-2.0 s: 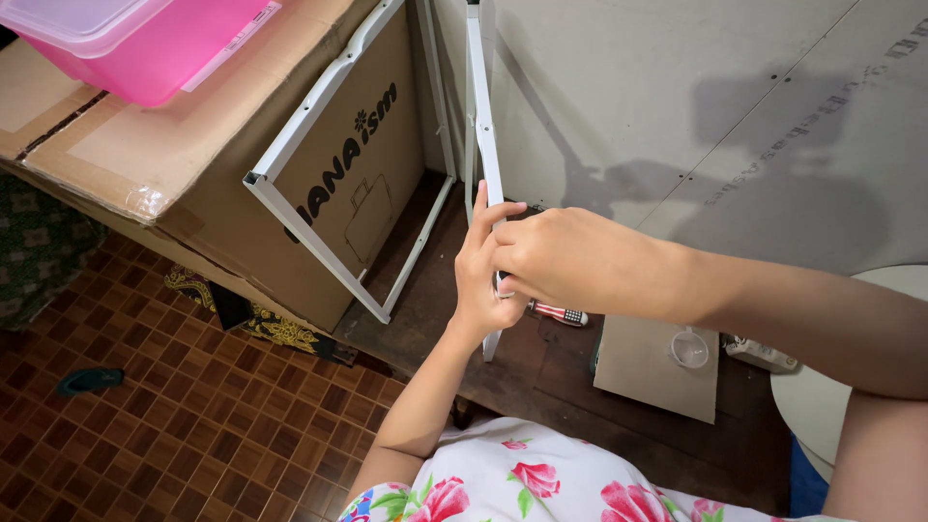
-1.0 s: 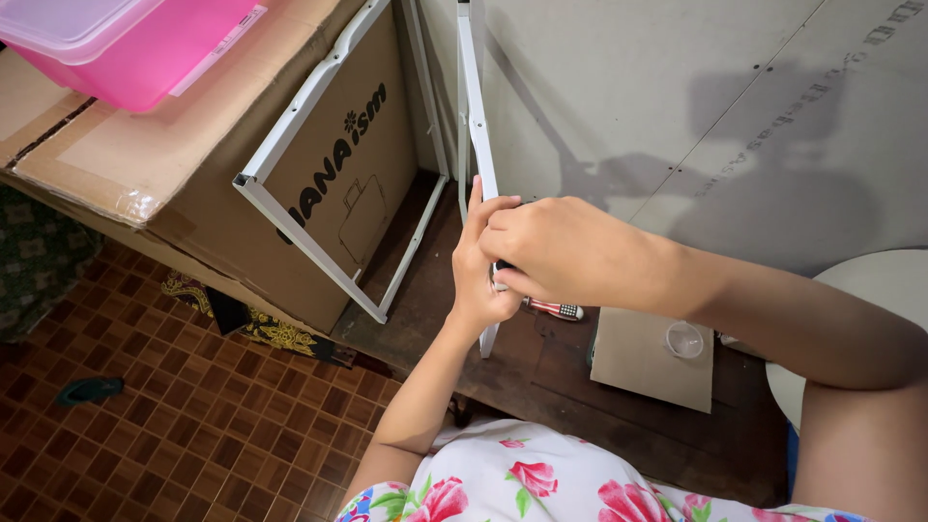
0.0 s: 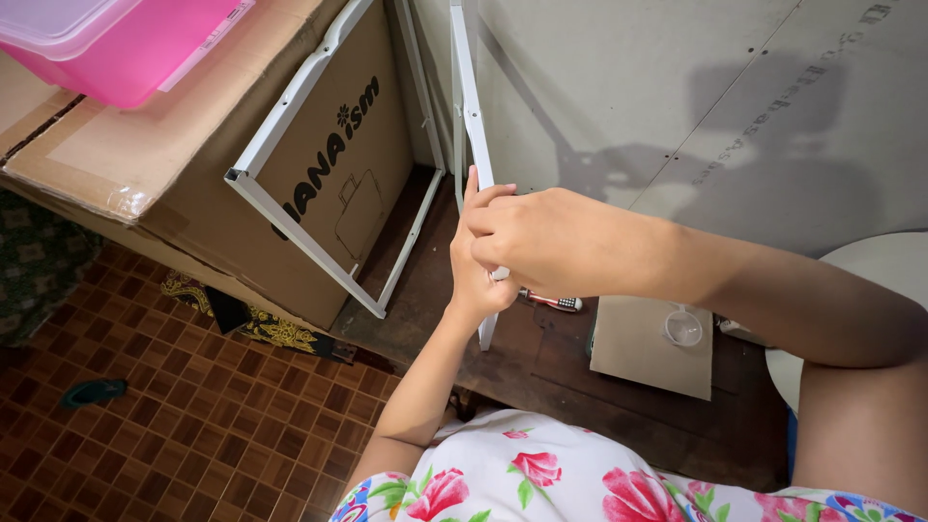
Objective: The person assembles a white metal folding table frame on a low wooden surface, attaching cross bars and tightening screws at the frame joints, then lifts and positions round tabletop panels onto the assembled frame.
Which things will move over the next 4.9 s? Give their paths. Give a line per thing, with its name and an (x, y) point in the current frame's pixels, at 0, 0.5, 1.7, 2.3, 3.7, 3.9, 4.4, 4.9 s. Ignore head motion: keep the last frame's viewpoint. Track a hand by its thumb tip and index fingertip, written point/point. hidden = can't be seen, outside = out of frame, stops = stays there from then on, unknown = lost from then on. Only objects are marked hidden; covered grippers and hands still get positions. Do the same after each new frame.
black screw-in foot: (500, 259) (501, 260) hidden hidden (504, 253) (509, 255) (512, 256) (569, 253)
left hand: (520, 255)/(521, 206) (522, 255)/(520, 214) (521, 253)/(517, 216) (514, 262)/(515, 213) (521, 252)/(523, 209) (523, 259)/(527, 212) (523, 261)/(526, 207) (510, 260)/(508, 238)
right hand: (527, 280)/(507, 260) (510, 284)/(495, 262) (495, 268)/(511, 249) (517, 282)/(492, 254) (509, 266)/(500, 256) (528, 272)/(503, 265) (534, 264)/(510, 259) (579, 267)/(562, 251)

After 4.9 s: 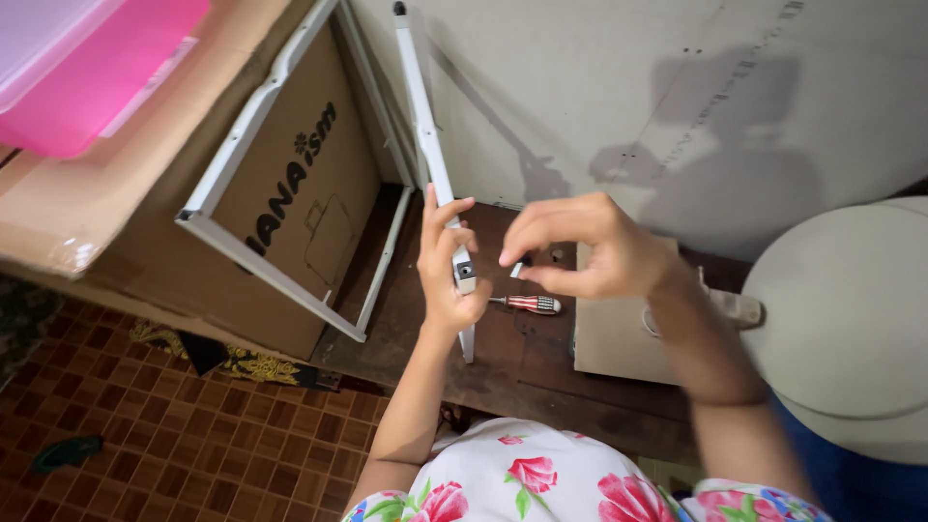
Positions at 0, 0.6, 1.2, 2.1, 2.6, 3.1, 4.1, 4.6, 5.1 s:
white metal table leg frame: (434, 157) (445, 163) (455, 167) (496, 208) (522, 228) (517, 247) (509, 261) stops
black screw-in foot: (522, 265) hidden hidden (634, 310) (634, 310) (634, 310) (634, 310) (634, 310) hidden
black screw-in foot: (399, 9) hidden hidden hidden (467, 76) hidden hidden hidden (417, 91)
left hand: (474, 271)/(469, 250) (469, 265)/(461, 245) (479, 265)/(470, 243) (566, 342)/(553, 330) (583, 402)/(598, 346) (442, 91)/(456, 83) (432, 110)/(440, 141) (441, 124)/(447, 142) (442, 119)/(442, 145)
right hand: (539, 273)/(520, 260) (628, 329)/(630, 323) (637, 313)/(635, 315) (547, 412)/(553, 370) (567, 432)/(568, 390) (607, 440)/(579, 403) (407, 83)/(441, 94) (411, 87)/(444, 103) (417, 96)/(411, 92)

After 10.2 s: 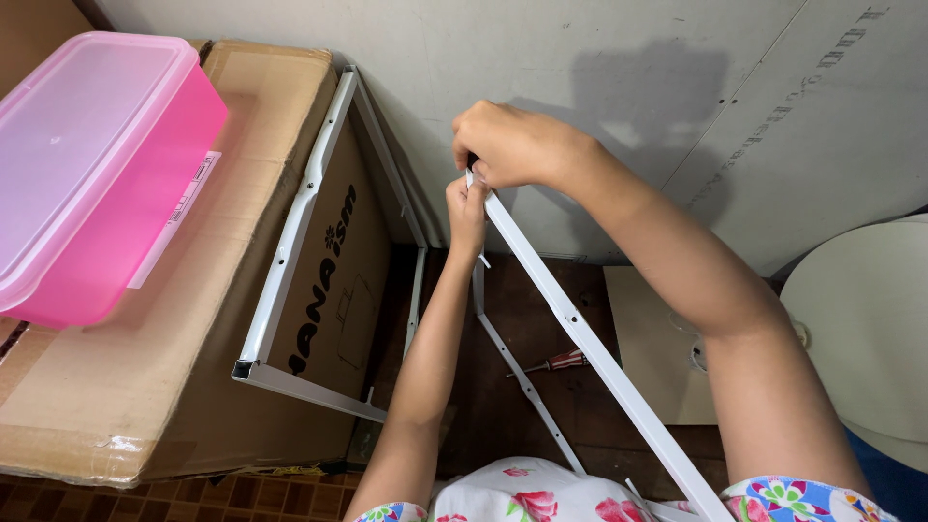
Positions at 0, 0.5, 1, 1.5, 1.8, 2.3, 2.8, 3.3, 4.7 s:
white metal table leg frame: (573, 319) (573, 319) (574, 318) (573, 308) (580, 293) (586, 288) (583, 287) (556, 286) (548, 289)
black screw-in foot: (473, 160) (474, 154) (478, 154) (481, 154) (479, 149) (478, 154) (482, 121) (670, 259) (700, 344)
left hand: (481, 177)/(484, 202) (484, 175)/(486, 200) (485, 175)/(486, 200) (483, 174)/(489, 194) (481, 169)/(486, 189) (479, 167)/(487, 189) (477, 168)/(485, 189) (467, 166)/(475, 187) (460, 167)/(469, 184)
right hand: (484, 172)/(468, 164) (482, 169)/(473, 157) (482, 166)/(477, 157) (485, 168)/(476, 162) (479, 160)/(464, 152) (482, 159)/(468, 153) (487, 126)/(474, 126) (660, 261)/(654, 251) (726, 424)/(711, 394)

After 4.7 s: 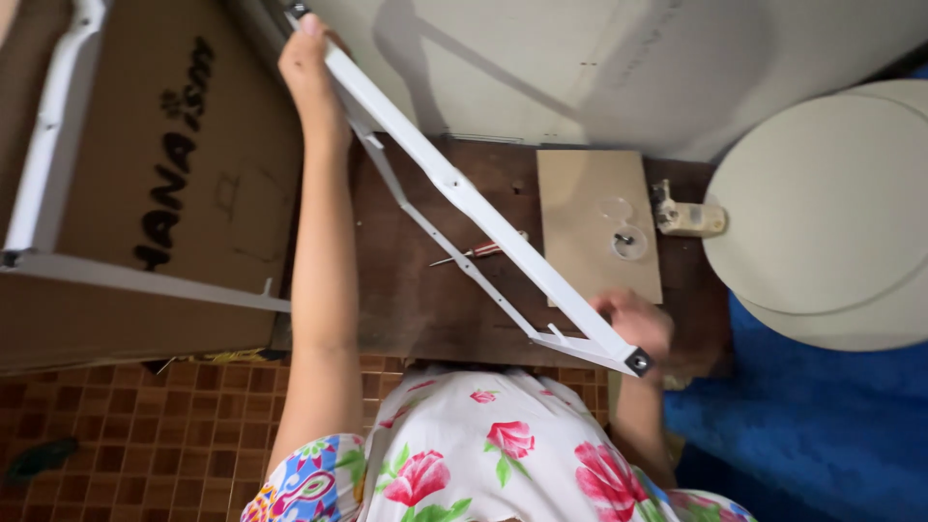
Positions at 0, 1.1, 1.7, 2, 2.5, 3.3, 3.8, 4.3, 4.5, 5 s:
white metal table leg frame: (454, 186) (541, 57) (513, 38) (498, 33) (462, 11) (475, 49) (482, 76) stops
white metal table leg frame: (160, 145) (160, 145) (160, 145) (160, 145) (160, 145) (160, 145) (160, 145) (160, 145) (187, 192) (271, 203)
left hand: (309, 21)/(334, 49) (425, 273)/(414, 236) (442, 218)/(438, 176) (419, 203)/(414, 168) (410, 194)/(397, 161) (409, 194)/(397, 160) (380, 298)/(375, 279) (267, 330)/(213, 333) (218, 311)/(259, 261) (330, 327)/(378, 302)
right hand: (620, 324)/(612, 294) (688, 236)/(710, 202) (685, 112)/(685, 79) (669, 65)/(655, 38) (639, 25)/(621, 1) outside (533, 194)/(543, 178) (503, 241)/(500, 236) (431, 278)/(427, 274) (411, 330)/(413, 296)

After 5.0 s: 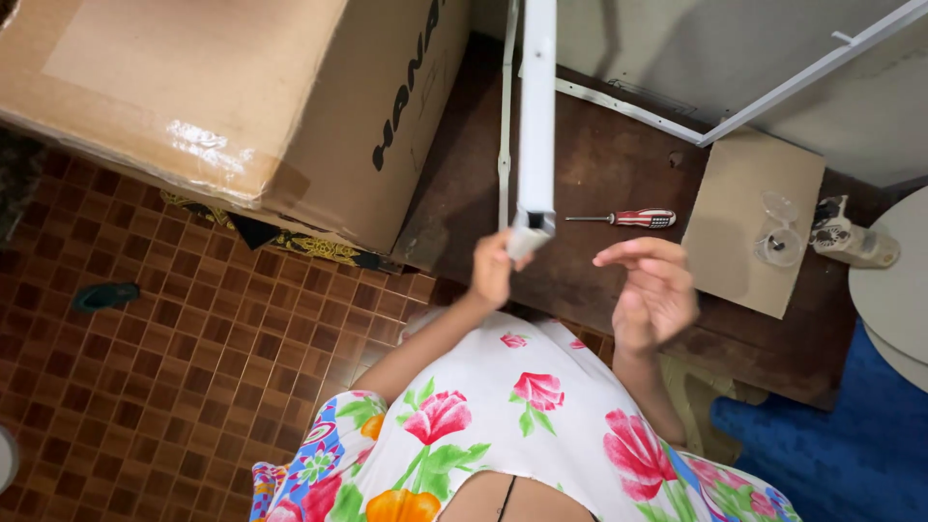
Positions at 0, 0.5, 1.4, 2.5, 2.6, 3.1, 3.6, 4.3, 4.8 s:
white metal table leg frame: (528, 109) (654, 190) (754, 191) (772, 160) (810, 165) (752, 142) (703, 151) (743, 167) (710, 174)
left hand: (500, 256)/(532, 245) (639, 323)/(645, 320) (539, 162)/(531, 145) (822, 45)/outside (835, 51)/(906, 17) (764, 77)/(845, 45) (704, 138)/(772, 118) (768, 99)/(825, 50) outside
right hand: (632, 291)/(650, 257) (733, 353)/(800, 334) outside (682, 308)/(641, 304) (672, 305)/(634, 300) (634, 314)/(618, 306) (644, 305)/(630, 296) (851, 383)/(874, 307) (842, 397)/(833, 355)

